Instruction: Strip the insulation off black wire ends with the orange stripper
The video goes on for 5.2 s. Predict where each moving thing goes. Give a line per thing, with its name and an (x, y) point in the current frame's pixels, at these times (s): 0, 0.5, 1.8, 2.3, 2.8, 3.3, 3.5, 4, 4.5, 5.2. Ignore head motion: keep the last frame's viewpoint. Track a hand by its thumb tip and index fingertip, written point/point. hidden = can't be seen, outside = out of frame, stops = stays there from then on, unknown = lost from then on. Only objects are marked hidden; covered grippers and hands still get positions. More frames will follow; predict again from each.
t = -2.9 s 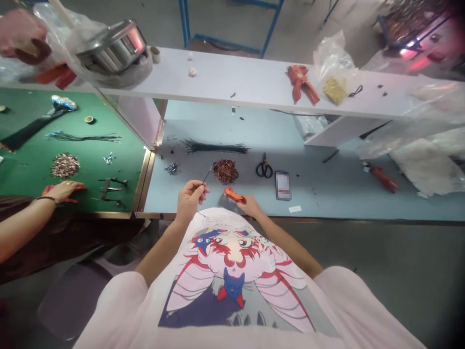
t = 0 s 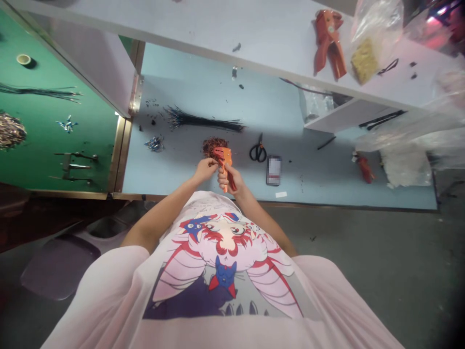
orange wire stripper: (227, 165) (234, 169) (234, 213) (231, 216) (229, 214) (227, 210) stops
single black wire: (214, 163) (204, 166) (190, 190) (191, 198) (190, 195) stops
left hand: (218, 166)/(219, 167) (208, 167)/(209, 168) (197, 189)/(199, 188) (199, 195)/(205, 195) (198, 194)/(203, 193) (199, 192)/(204, 192) (201, 194)/(203, 192) (199, 194)/(203, 194) (198, 191)/(200, 193) (200, 192)/(201, 190)
right hand: (225, 164)/(223, 171) (232, 165)/(227, 168) (238, 223)/(227, 213) (242, 227)/(224, 221) (237, 224)/(225, 220) (234, 221)/(225, 220) (234, 222)/(224, 221) (233, 221)/(224, 220) (233, 218)/(226, 219) (233, 216)/(232, 221)

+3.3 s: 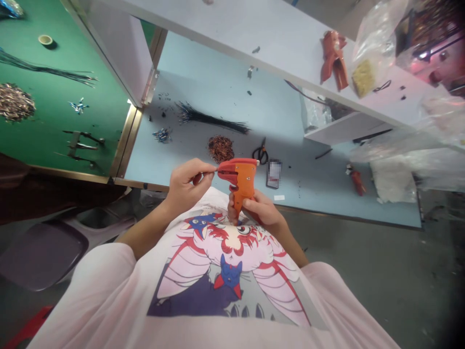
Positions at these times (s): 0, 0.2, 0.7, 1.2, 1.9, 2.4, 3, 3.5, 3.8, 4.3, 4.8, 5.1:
right hand: (243, 202)/(232, 204) (244, 203)/(232, 205) (242, 202)/(232, 204) (243, 199)/(234, 203) (242, 198)/(239, 206) (245, 204)/(237, 204) (245, 203)/(236, 204) (240, 199)/(241, 208) (241, 204)/(235, 206) (240, 203)/(234, 207) (241, 200)/(242, 208) (250, 209)/(236, 207)

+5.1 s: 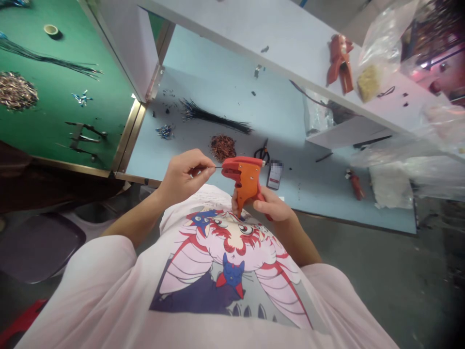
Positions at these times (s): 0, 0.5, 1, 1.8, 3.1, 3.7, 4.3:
orange wire stripper: (247, 182) (235, 163) (219, 176) (225, 184) (218, 176) (241, 169) (241, 176)
single black wire: (204, 169) (202, 169) (184, 168) (209, 175) (202, 159) (204, 154) (208, 163)
left hand: (213, 169)/(214, 172) (207, 168)/(209, 171) (209, 173)/(212, 172) (219, 177)/(215, 180) (208, 161)/(207, 158) (208, 156)/(211, 153) (213, 166)/(215, 164)
right hand: (254, 205)/(239, 204) (231, 177)/(231, 173) (220, 178)/(222, 172) (229, 174)/(230, 183) (223, 185)/(224, 178) (244, 186)/(228, 182) (246, 194)/(227, 193)

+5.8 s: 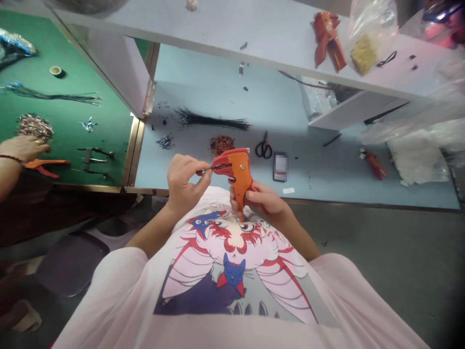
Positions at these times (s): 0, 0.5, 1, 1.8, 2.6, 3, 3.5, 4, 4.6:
orange wire stripper: (240, 174) (241, 175) (240, 175) (238, 174) (220, 175) (217, 178) (222, 175) stops
single black wire: (204, 171) (200, 170) (201, 169) (200, 169) (198, 176) (199, 178) (205, 176) (196, 166) (197, 160)
left hand: (210, 169)/(210, 171) (208, 171)/(208, 175) (210, 168)/(209, 172) (208, 172)/(208, 169) (204, 173)/(205, 173) (208, 178)/(209, 178) (207, 176)/(207, 177) (201, 167)/(201, 167) (201, 160)/(200, 160)
right hand: (245, 194)/(233, 198) (243, 192)/(237, 199) (246, 195)/(234, 199) (240, 188)/(235, 198) (225, 181)/(227, 173) (222, 177)/(222, 170) (242, 165)/(240, 168) (227, 150)/(227, 156) (227, 183)/(226, 177)

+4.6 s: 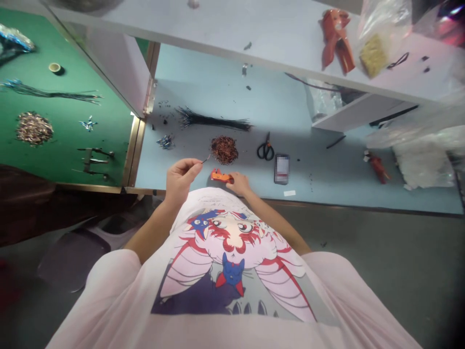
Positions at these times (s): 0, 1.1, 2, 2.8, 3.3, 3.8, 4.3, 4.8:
orange wire stripper: (222, 177) hidden hidden (240, 92) (232, 130) (237, 151) (250, 180) (261, 185)
single black wire: (198, 164) (218, 182) (218, 179) (219, 165) (214, 157) (199, 164) (199, 163) (201, 160)
left hand: (202, 165)/(200, 164) (227, 181)/(227, 181) (225, 179)/(230, 180) (225, 164)/(227, 166) (215, 158)/(216, 158) (202, 165)/(202, 166) (202, 159)/(200, 159) (204, 157)/(203, 161)
right hand: (227, 184)/(227, 178) (239, 179)/(229, 193) (239, 175)/(235, 193) (234, 163)/(232, 178) (230, 150)/(223, 159) (231, 167)/(235, 165) (242, 183)/(243, 183) (248, 188)/(249, 188)

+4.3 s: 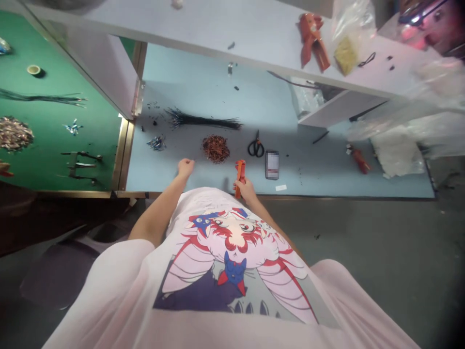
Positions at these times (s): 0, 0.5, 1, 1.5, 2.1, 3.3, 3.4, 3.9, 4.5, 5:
orange wire stripper: (240, 174) (247, 180) (232, 158) (243, 177) (243, 183) (237, 182) (237, 181) (237, 182) (237, 174) (240, 176)
single black wire: (192, 163) (194, 160) (185, 165) (197, 166) (199, 175) (200, 174) (198, 176) (199, 177) (197, 168) (198, 169)
left hand: (194, 159)/(192, 160) (196, 157)/(196, 161) (188, 166)/(186, 165) (203, 168)/(204, 169) (205, 176)/(206, 177) (205, 175)/(206, 178) (204, 176)/(204, 179) (204, 175)/(201, 180) (204, 169)/(203, 170) (203, 168)/(201, 172)
right hand: (235, 181)/(236, 181) (241, 185)/(242, 185) (232, 168)/(225, 167) (244, 199)/(232, 191) (242, 208)/(232, 199) (236, 209)/(226, 200) (237, 208)/(226, 199) (239, 207)/(233, 206) (233, 196)/(235, 200) (241, 206)/(229, 196)

